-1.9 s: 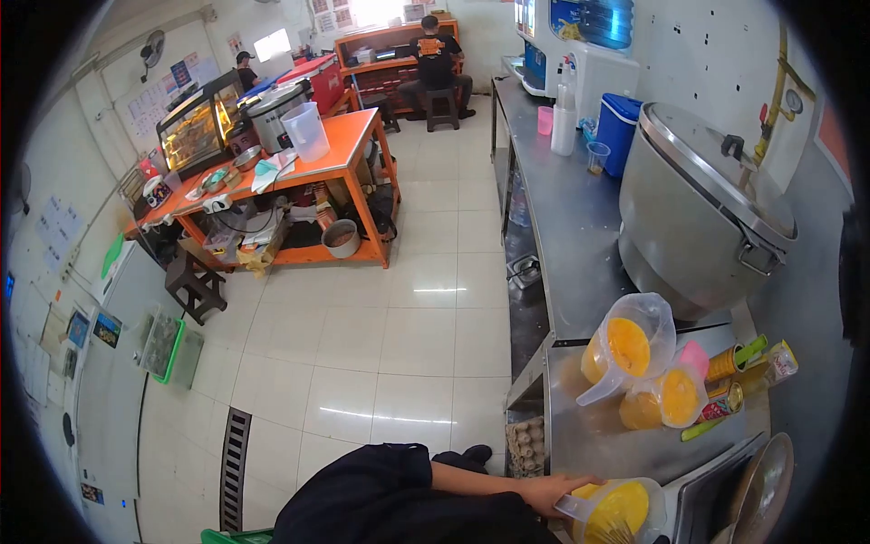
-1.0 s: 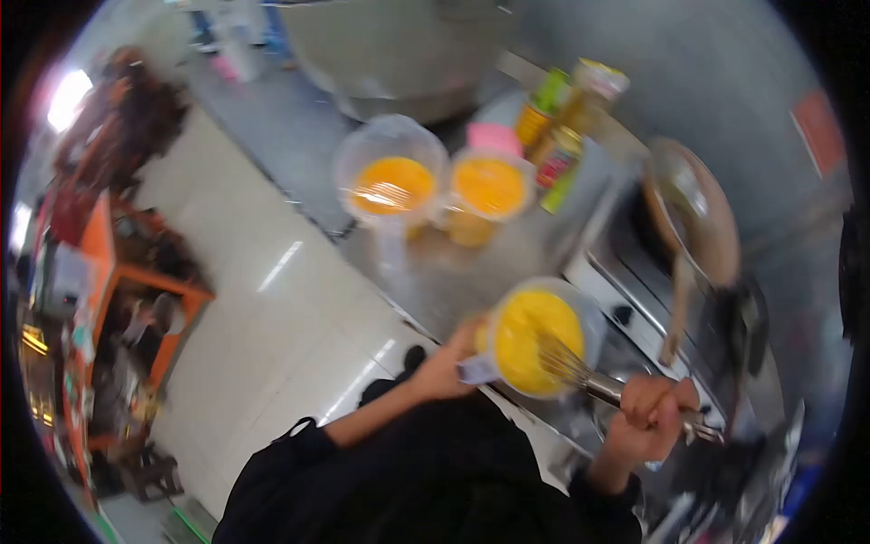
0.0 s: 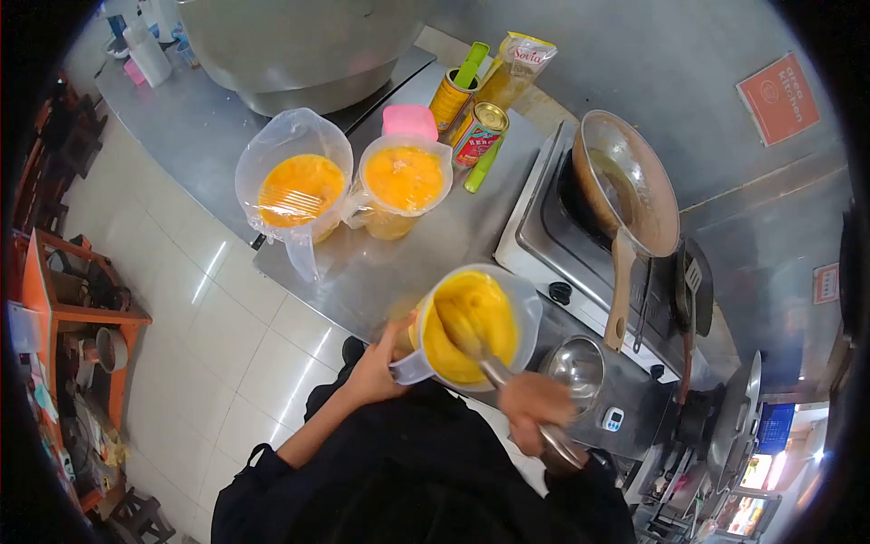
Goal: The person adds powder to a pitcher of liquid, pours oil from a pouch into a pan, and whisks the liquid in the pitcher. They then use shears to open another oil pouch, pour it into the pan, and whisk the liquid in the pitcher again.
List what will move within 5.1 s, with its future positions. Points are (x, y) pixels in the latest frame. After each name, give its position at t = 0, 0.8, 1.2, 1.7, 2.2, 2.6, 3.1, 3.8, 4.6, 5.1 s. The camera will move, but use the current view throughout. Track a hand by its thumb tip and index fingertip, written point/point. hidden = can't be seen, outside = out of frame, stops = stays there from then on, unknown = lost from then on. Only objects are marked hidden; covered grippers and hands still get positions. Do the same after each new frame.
metal whisk: (495, 370) (539, 369) (529, 371) (530, 372) (506, 374) (498, 371) (548, 388) (506, 377) (522, 376) (532, 376)
left hand: (412, 376)/(409, 312) (413, 372)/(411, 309) (420, 373)/(413, 315) (426, 373)/(414, 318) (432, 372)/(416, 318) (430, 373)/(413, 320) (431, 376)/(418, 322) (417, 374)/(420, 314) (422, 377)/(419, 317) (416, 381)/(416, 317)
right hand: (520, 409)/(531, 416) (584, 411)/(578, 411) (578, 415)/(576, 415) (559, 386)/(557, 396) (549, 412)/(550, 413) (513, 397)/(528, 399) (629, 442)/(608, 434) (601, 415)/(602, 413) (554, 388)/(559, 392) (651, 418)/(633, 420)

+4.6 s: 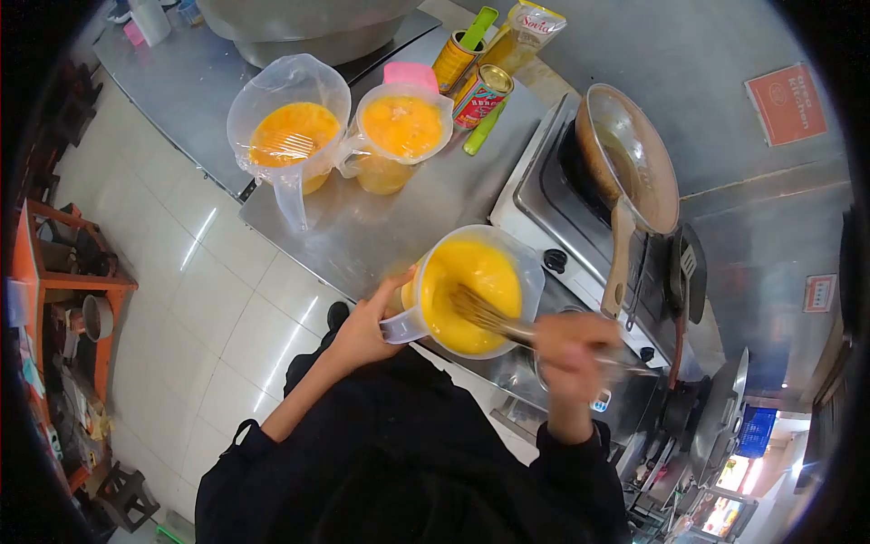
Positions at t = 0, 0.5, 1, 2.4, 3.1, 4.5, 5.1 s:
metal whisk: (521, 332) (531, 331) (533, 335) (545, 343) (489, 323) (533, 341) (490, 327)
right hand: (556, 345)/(559, 352) (659, 384)/(638, 386) (581, 349)/(584, 359) (637, 404)/(621, 403) (570, 338)/(570, 353) (559, 371)/(557, 384) (530, 337)/(533, 350)

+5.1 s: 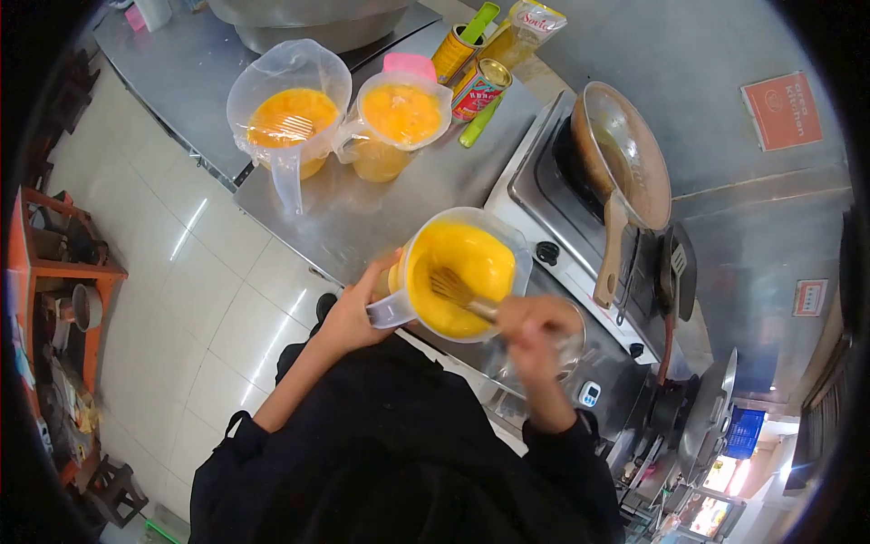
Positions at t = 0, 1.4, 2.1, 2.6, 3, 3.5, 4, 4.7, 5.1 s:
metal whisk: (487, 310) (532, 338) (521, 331) (509, 329) (550, 327) (475, 307) (550, 322) (524, 313) (481, 305)
left hand: (407, 322)/(396, 253) (411, 324)/(399, 257) (402, 320)/(400, 253) (409, 319)/(396, 248) (410, 308)/(393, 243) stops
right hand: (527, 321)/(529, 334) (624, 369)/(608, 375) (597, 378)/(593, 380) (544, 309)/(543, 323) (548, 298)/(549, 309) (534, 288)/(539, 295) (553, 278)/(559, 283) (555, 271)/(563, 271) (513, 287)/(524, 285)

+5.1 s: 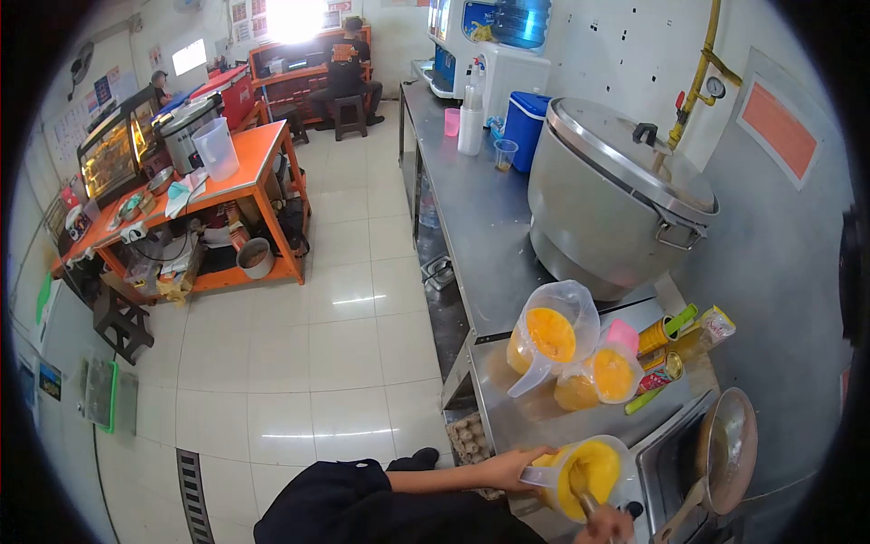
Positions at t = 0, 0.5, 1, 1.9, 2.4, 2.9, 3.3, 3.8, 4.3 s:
metal whisk: (590, 506) (621, 525) (584, 506) (603, 493) (615, 523) (610, 510) (626, 529) (608, 510) (601, 514)
right hand: (614, 503)/(621, 504) (655, 507)/(658, 509) (619, 507)/(620, 511) (643, 523)/(633, 528) (631, 537)/outside (635, 511)/(641, 514) outside (627, 519)/(626, 524) (595, 533)/(602, 532)

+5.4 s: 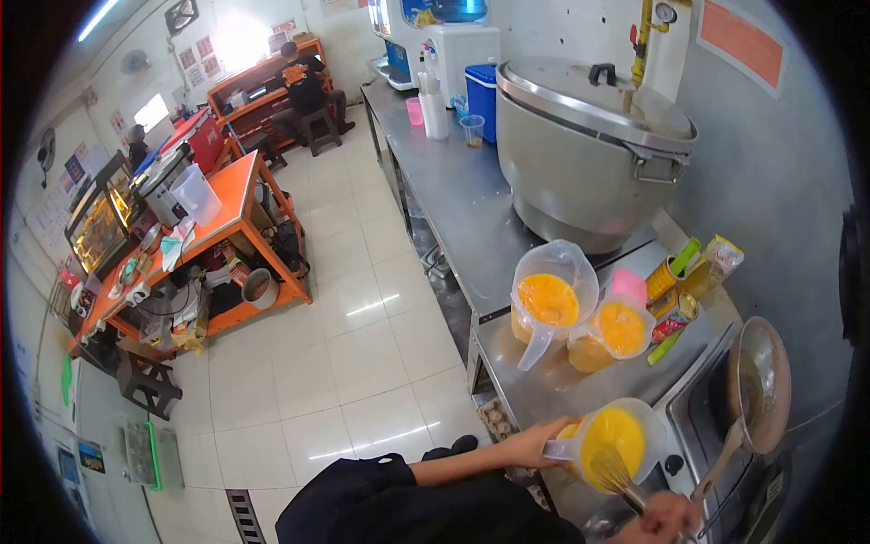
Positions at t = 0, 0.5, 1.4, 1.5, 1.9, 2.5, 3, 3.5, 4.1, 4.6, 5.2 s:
metal whisk: (635, 499) (617, 476) (617, 475) (625, 495) (638, 510) (636, 507) (619, 474) (633, 493) (631, 506) (618, 490) (621, 479)
right hand: (680, 510)/(666, 510) (651, 493)/(638, 498) (648, 483)/(633, 485) (660, 495)/(645, 498) (669, 502)/(654, 502) (655, 502)/(642, 509) (660, 485)/(645, 496) (672, 503)/(659, 511) (670, 502)/(656, 508) (655, 479)/(642, 488) (657, 467)/(642, 476)

